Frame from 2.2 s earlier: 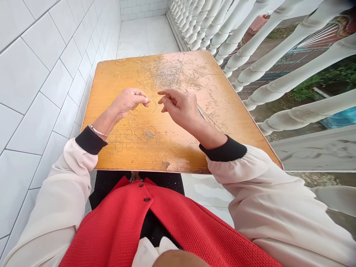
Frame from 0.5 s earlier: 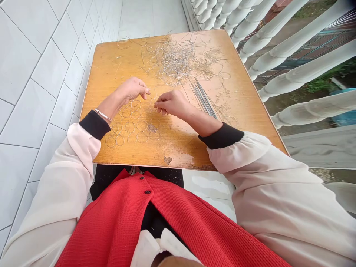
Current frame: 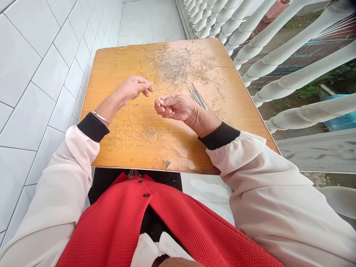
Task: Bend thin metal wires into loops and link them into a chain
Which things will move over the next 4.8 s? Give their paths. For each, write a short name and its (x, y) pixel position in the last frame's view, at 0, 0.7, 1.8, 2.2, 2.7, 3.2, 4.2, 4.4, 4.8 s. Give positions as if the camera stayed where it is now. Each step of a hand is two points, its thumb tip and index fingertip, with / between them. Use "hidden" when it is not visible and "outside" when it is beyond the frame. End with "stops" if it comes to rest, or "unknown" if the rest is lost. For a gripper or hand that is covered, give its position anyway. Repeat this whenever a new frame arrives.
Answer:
thin metal wire: (157, 91) (151, 108) (144, 110) (147, 120) (148, 118) (133, 102) (157, 139) (154, 143) (149, 152)
left hand: (152, 85)/(150, 93) (150, 102)/(147, 104) (141, 107)/(140, 109) (142, 119)/(142, 121) (144, 116)/(142, 118) (160, 50)/(164, 78) (149, 126)/(147, 129) (146, 125)/(141, 132) (146, 128)/(142, 134)
right hand: (150, 103)/(160, 107) (155, 115)/(151, 115) (146, 118)/(140, 106) (146, 120)/(140, 112) (146, 119)/(141, 107) (153, 113)/(146, 93) (167, 148)/(163, 143) (167, 151)/(163, 146) (146, 164)/(142, 159)

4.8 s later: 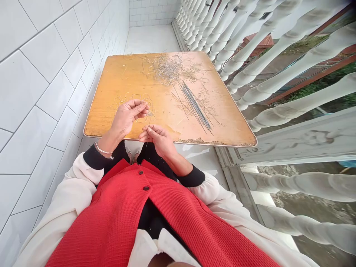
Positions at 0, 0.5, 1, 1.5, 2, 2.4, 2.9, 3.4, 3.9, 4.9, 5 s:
thin metal wire: (150, 121) (147, 123) (145, 125) (143, 126) (144, 117) (149, 122) (151, 115) (147, 118) (144, 122) (147, 123) (148, 123)
left hand: (148, 101)/(145, 106) (146, 113)/(146, 117) (146, 111)/(147, 114) (147, 112)/(147, 117) (135, 114)/(135, 110) (141, 126)/(143, 129) (140, 114)/(137, 117) (138, 107)/(138, 113) (141, 114)/(141, 117) (143, 109)/(147, 116) (145, 109)/(148, 117)
right hand: (147, 127)/(143, 131) (143, 128)/(140, 133) (141, 130)/(138, 134) (138, 132)/(135, 135) (155, 125)/(151, 127) (162, 123)/(151, 124) (163, 118)/(157, 120) (152, 123)/(147, 124) (146, 123)/(141, 128) (146, 133)/(143, 135) (145, 132)/(143, 135)

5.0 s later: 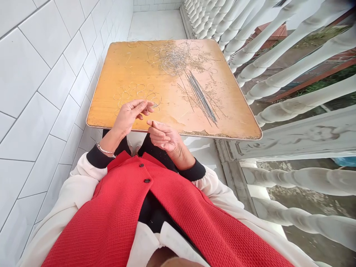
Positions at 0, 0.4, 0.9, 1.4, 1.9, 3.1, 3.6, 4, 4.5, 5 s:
thin metal wire: (153, 113) (148, 118) (144, 120) (155, 110) (158, 107) (161, 112) (165, 112) (164, 109) (172, 107) (175, 107)
left hand: (151, 98)/(153, 107) (151, 106)/(149, 115) (146, 105)/(145, 113) (142, 110)/(146, 109) (147, 100)/(153, 116) (151, 107)/(148, 114) (151, 126)/(156, 127) (153, 123)/(155, 125) (159, 109)/(165, 122) (171, 130)/(165, 128)
right hand: (150, 123)/(148, 125) (148, 127)/(146, 129) (148, 128)/(143, 130) (166, 114)/(161, 116) (176, 107)/(168, 110) (173, 102)/(170, 111) unknown

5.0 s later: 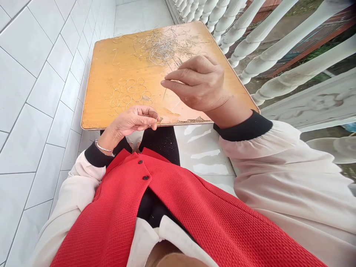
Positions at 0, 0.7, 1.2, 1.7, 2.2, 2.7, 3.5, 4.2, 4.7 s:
thin metal wire: (163, 99) (163, 104) (160, 104) (159, 107) (155, 104) (153, 103) (155, 105) (155, 115) (152, 114)
left hand: (160, 123)/(156, 122) (159, 118)/(157, 114) (154, 114)/(154, 110) (153, 110)/(153, 108) (153, 109)/(150, 107) (149, 109)/(146, 107) (149, 115)/(150, 113) (149, 118)/(150, 120) (154, 113)/(148, 120)
right hand: (162, 83)/(159, 89) (164, 90)/(163, 95) (162, 94)/(165, 97) (156, 92)/(162, 94) (157, 93)/(161, 93) (155, 99)/(157, 98) (162, 93)/(158, 96) (152, 107)/(152, 109) (157, 109)/(149, 108)

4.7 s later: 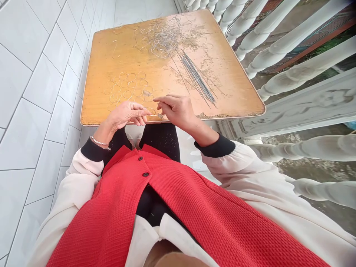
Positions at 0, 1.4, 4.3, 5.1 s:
thin metal wire: hidden hidden (141, 49) (123, 37)
left hand: (156, 109)/(149, 116) (148, 94)/(140, 111) (142, 52)/(140, 44) (117, 60)/(116, 65)
right hand: (158, 104)/(150, 103) (153, 111)/(146, 111) (153, 53)/(148, 40) (153, 29)/(147, 33)

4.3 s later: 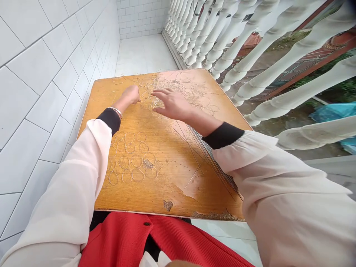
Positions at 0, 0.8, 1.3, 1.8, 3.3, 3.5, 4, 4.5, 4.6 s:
thin metal wire: (140, 99) (117, 116) (142, 210) (136, 204) (131, 206) (130, 205) (128, 201) (124, 201) (124, 202)
left hand: (141, 101)/(139, 97) (108, 137)/(108, 140) (146, 225)/(147, 216) (134, 204)/(133, 208) (138, 182)/(142, 188) (137, 182)/(142, 190) (130, 177)/(134, 185) (122, 174)/(129, 171) (123, 174)/(130, 176)
right hand: (153, 108)/(148, 95) (152, 105)/(147, 102) (137, 207)/(134, 198) unknown

